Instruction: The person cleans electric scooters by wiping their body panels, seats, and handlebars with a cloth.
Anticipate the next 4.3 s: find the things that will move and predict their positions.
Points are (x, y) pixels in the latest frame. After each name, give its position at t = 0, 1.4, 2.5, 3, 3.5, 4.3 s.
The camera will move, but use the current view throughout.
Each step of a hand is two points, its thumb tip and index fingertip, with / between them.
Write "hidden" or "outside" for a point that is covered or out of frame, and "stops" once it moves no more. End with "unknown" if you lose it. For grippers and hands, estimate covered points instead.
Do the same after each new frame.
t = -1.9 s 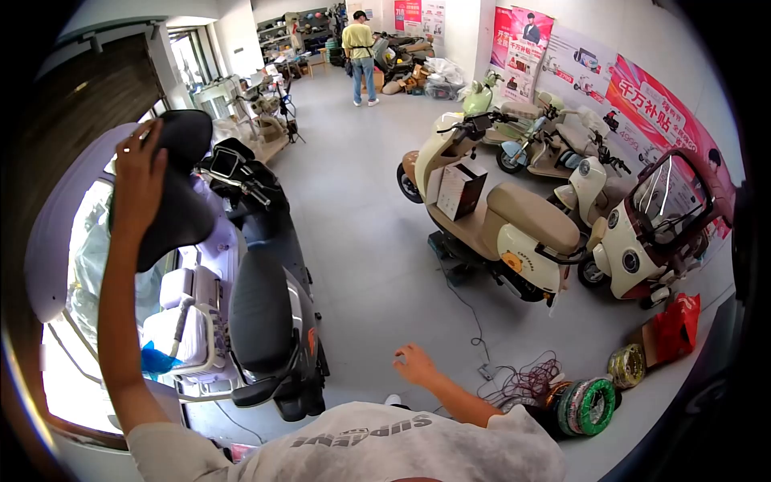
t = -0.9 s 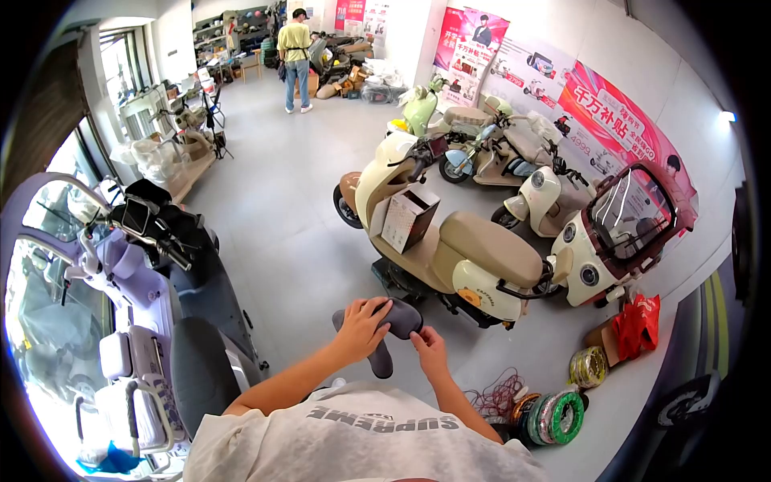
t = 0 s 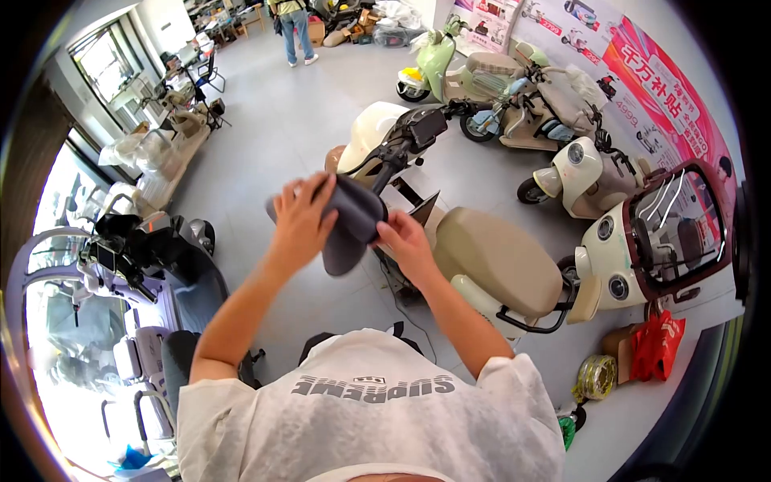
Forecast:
gray and yellow cleaning cloth: (347, 221) (373, 194) (374, 184) (378, 190) (385, 192) (372, 183)
left hand: (332, 215)/(332, 177) (381, 172)/(386, 181) (399, 148)/(399, 156) (400, 151)/(398, 156) (395, 146)/(394, 157) (370, 169)/(368, 175)
right hand: (380, 224)/(377, 224) (393, 177)/(404, 185) (395, 169)/(417, 165) (400, 174)/(424, 175) (421, 187)/(417, 188) (393, 155)/(399, 152)

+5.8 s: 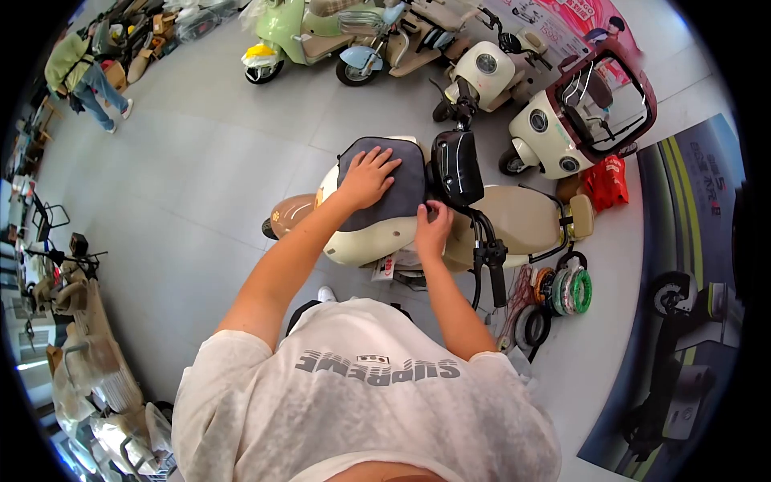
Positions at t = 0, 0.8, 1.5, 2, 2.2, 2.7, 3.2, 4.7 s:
gray and yellow cleaning cloth: (383, 183) (386, 186) (371, 172) (355, 168) (347, 175) (348, 191) (355, 208) (352, 183)
left hand: (392, 179)/(398, 161) (395, 182)/(401, 161) (252, 351)/(241, 332) (300, 363)/(302, 363) (310, 378)/(312, 378) (294, 389)/(298, 387) (243, 373)/(247, 373) (241, 357)/(245, 358)
right hand: (421, 209)/(435, 201) (423, 216)/(438, 198) (380, 148)/(395, 135) (355, 142)/(365, 143) (344, 156)/(354, 153) (342, 180)/(343, 169) (348, 210)/(347, 181) (349, 160)/(362, 156)

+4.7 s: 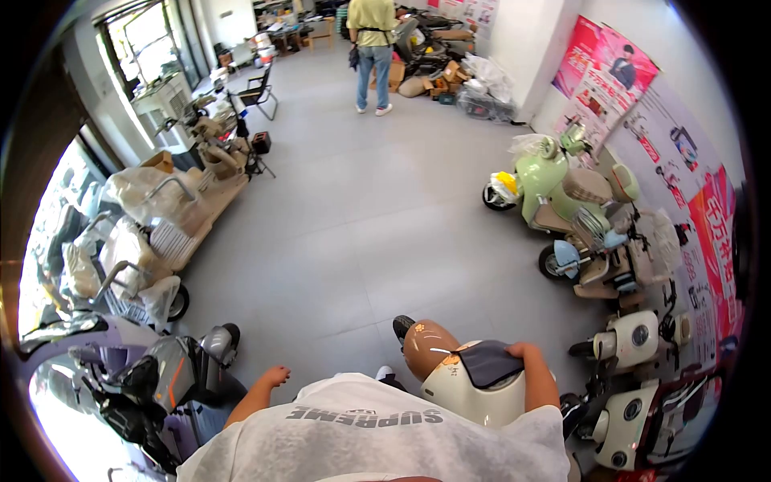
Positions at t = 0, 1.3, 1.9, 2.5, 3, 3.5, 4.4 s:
gray and yellow cleaning cloth: (489, 363) (438, 372) (446, 403) (465, 410) (507, 395) (498, 395) (488, 401)
left hand: (289, 370)/(289, 372) (264, 382)/(265, 382) (269, 327)/(267, 327) (334, 291)/(332, 291) (352, 285)/(358, 284) (406, 263)/(406, 262) (313, 421)/(315, 431)
right hand: (504, 348)/(512, 351) (440, 371)/(452, 355) (448, 419)/(462, 406) (464, 418)/(476, 416) (520, 396)/(537, 400) (488, 419)/(490, 435) (479, 420)/(478, 437)

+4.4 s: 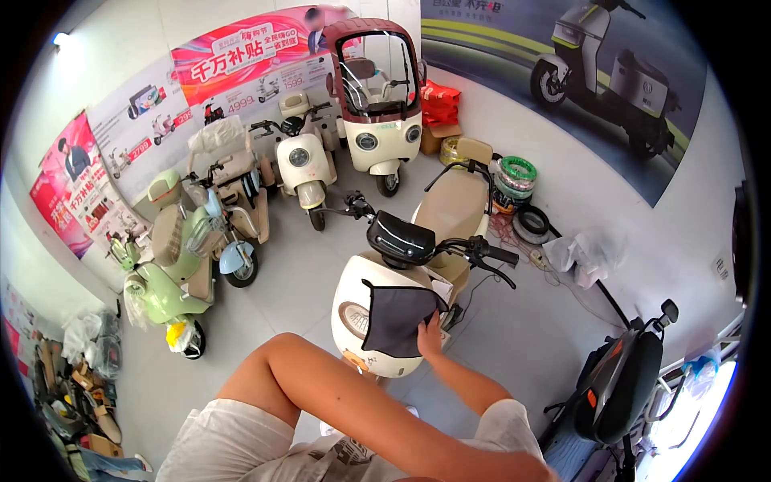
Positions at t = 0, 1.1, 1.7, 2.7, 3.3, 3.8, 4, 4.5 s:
gray and yellow cleaning cloth: (400, 319) (387, 376) (404, 363) (387, 367) (367, 368) (336, 345) (336, 332) (333, 316)
left hand: outside (387, 271)/(361, 261) (387, 271)/(360, 260) (393, 280)/(366, 258) (392, 278)/(370, 259) (388, 288)/(387, 269) (348, 291)/(359, 276) (339, 203)/(349, 194)
right hand: (422, 320)/(437, 309) (413, 368)/(408, 361) (421, 356)/(420, 349) (408, 357)/(412, 351) (387, 352)/(390, 346) (366, 336)/(373, 333) (361, 324)/(369, 320) (364, 306)/(373, 302)

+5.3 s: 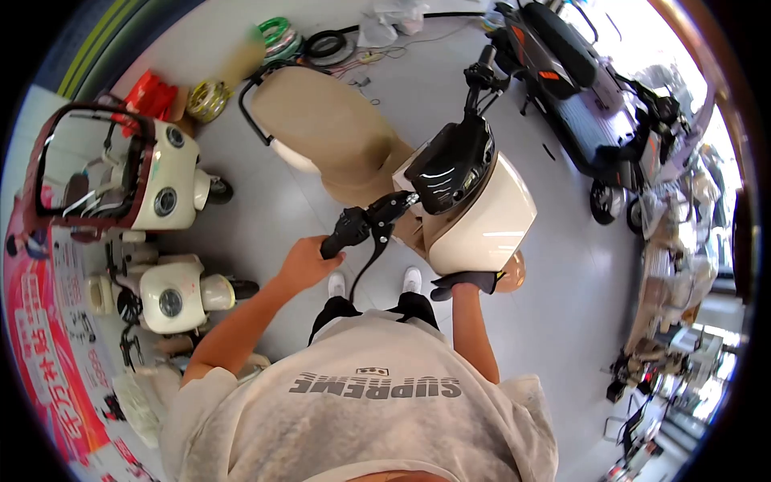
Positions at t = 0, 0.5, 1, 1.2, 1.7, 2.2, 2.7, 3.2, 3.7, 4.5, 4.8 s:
gray and yellow cleaning cloth: (465, 283) (410, 252) (351, 270) (354, 276) (372, 245) (335, 295) (257, 235) (362, 157) (344, 129) (310, 90) (277, 86)
left hand: (343, 256)/(331, 255) (344, 256)/(339, 251) (344, 243)/(345, 241) (347, 242)/(343, 243) (349, 239)/(347, 233) (348, 240)/(350, 238) (230, 185)/(238, 195) (199, 180)/(209, 191) (193, 170)/(197, 183) (245, 55)/(246, 36) (248, 58)/(252, 49)
right hand: (480, 235)/(474, 220) (427, 235)/(431, 214) (348, 261)/(361, 251) (349, 274)/(356, 262) (385, 234)/(385, 224) (353, 288)/(348, 277) (278, 236)/(271, 219) (341, 160)/(359, 148) (335, 131)/(354, 117) (302, 79)/(318, 69) (264, 83)/(278, 70)

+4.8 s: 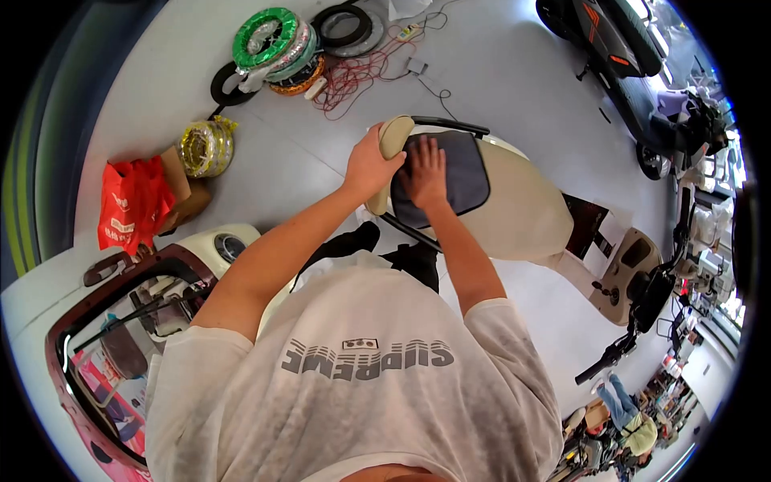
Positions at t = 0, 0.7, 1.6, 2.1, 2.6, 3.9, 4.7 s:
gray and yellow cleaning cloth: (441, 177) (497, 226) (547, 231) (489, 232) (466, 224) (412, 220) (397, 207)
left hand: (403, 155)/(384, 125) (404, 150)/(387, 124) (409, 139)/(401, 108) (415, 195)/(432, 180) (505, 209)/(525, 198) (523, 218)/(542, 219) (525, 218)/(542, 220)
right hand: (405, 168)/(421, 141) (478, 249)/(494, 224) (557, 239)/(557, 249) (493, 240)/(485, 249) (474, 233)/(465, 240) (432, 210)/(429, 208) (421, 205)/(418, 202)

